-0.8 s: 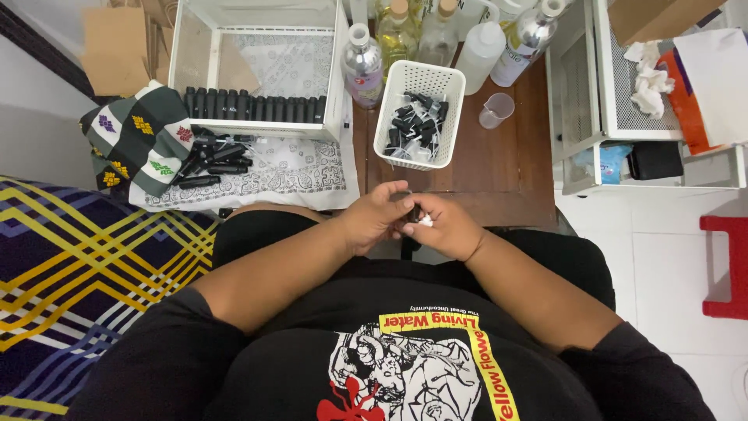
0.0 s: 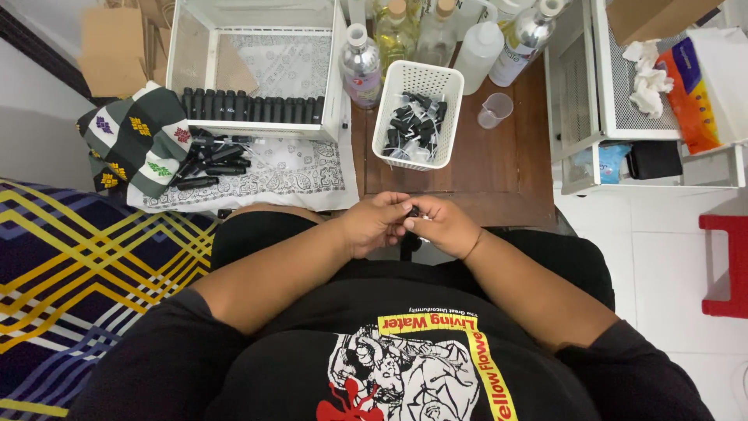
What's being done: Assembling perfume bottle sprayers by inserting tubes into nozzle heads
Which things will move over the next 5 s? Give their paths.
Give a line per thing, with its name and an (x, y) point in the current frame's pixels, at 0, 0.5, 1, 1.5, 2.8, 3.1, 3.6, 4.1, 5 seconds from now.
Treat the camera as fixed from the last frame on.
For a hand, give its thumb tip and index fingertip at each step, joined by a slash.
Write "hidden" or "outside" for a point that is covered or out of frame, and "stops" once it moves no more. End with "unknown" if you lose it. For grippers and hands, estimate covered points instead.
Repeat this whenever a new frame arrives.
crumpled white tissue: (425, 218) (426, 218) (426, 219) (427, 219) (412, 207) (426, 202) (425, 196) (482, 153) (415, 199)
black sprayer nozzle head: (414, 212) (415, 214) (415, 213) (417, 213) hidden (391, 211) (383, 203) (390, 203) (401, 202)
thin clear plastic tube: hidden hidden hidden (399, 190) (431, 184) (414, 200) (412, 191) (476, 137) hidden
left hand: (413, 202)/(409, 200) (413, 205)/(412, 203) (414, 203)/(410, 204) (416, 205)/(413, 205) (407, 210)/(404, 219) (395, 215)/(396, 216) (386, 207)/(384, 206) (370, 189)/(369, 187) (402, 208)/(404, 197)
right hand: (403, 222)/(397, 206) (401, 227)/(397, 208) (405, 226)/(402, 208) (405, 226)/(401, 206) (413, 191)/(409, 193) (424, 184)/(420, 189) (425, 177)/(423, 183) (492, 139)/(486, 138) (425, 209)/(415, 189)

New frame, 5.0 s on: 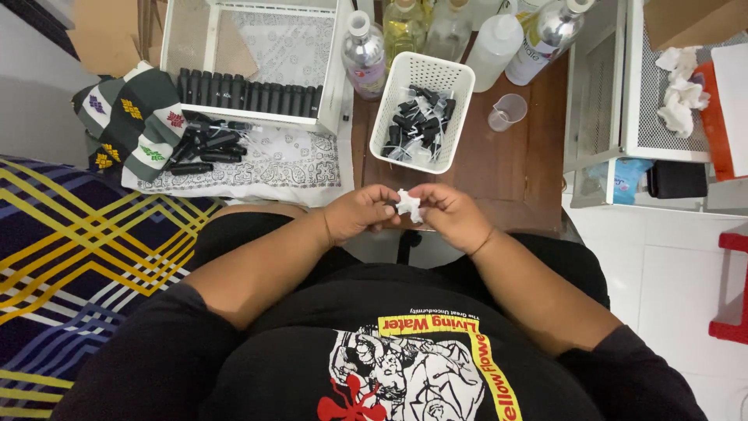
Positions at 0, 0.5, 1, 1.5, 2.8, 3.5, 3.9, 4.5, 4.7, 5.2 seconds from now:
crumpled white tissue: (408, 205) (414, 216) (429, 211) (437, 207) (447, 185) (442, 219) (446, 215) (444, 219) (432, 218) (414, 203)
black sprayer nozzle head: (394, 206) hidden hidden hidden (401, 148) hidden hidden hidden hidden hidden
slim black perfume spray bottle: hidden hidden hidden hidden hidden hidden hidden (225, 137) (228, 132) (319, 157)
left hand: (393, 213)/(397, 201) (413, 223)/(407, 212) (424, 211)/(416, 203) (433, 215)/(424, 202) (404, 160)/(388, 137) (241, 159)/(242, 153) (211, 159)/(206, 143) (224, 143)/(215, 141) (232, 137)/(235, 143) (313, 160)/(320, 161)
right hand: (418, 215)/(408, 194) (416, 217)/(414, 210) (433, 209)/(433, 202) (442, 207)/(437, 199) (450, 185)/(448, 178) (439, 214)/(441, 213) (444, 211)/(446, 210) (442, 214)/(444, 212) (429, 216)/(427, 210) (414, 205)/(417, 186)

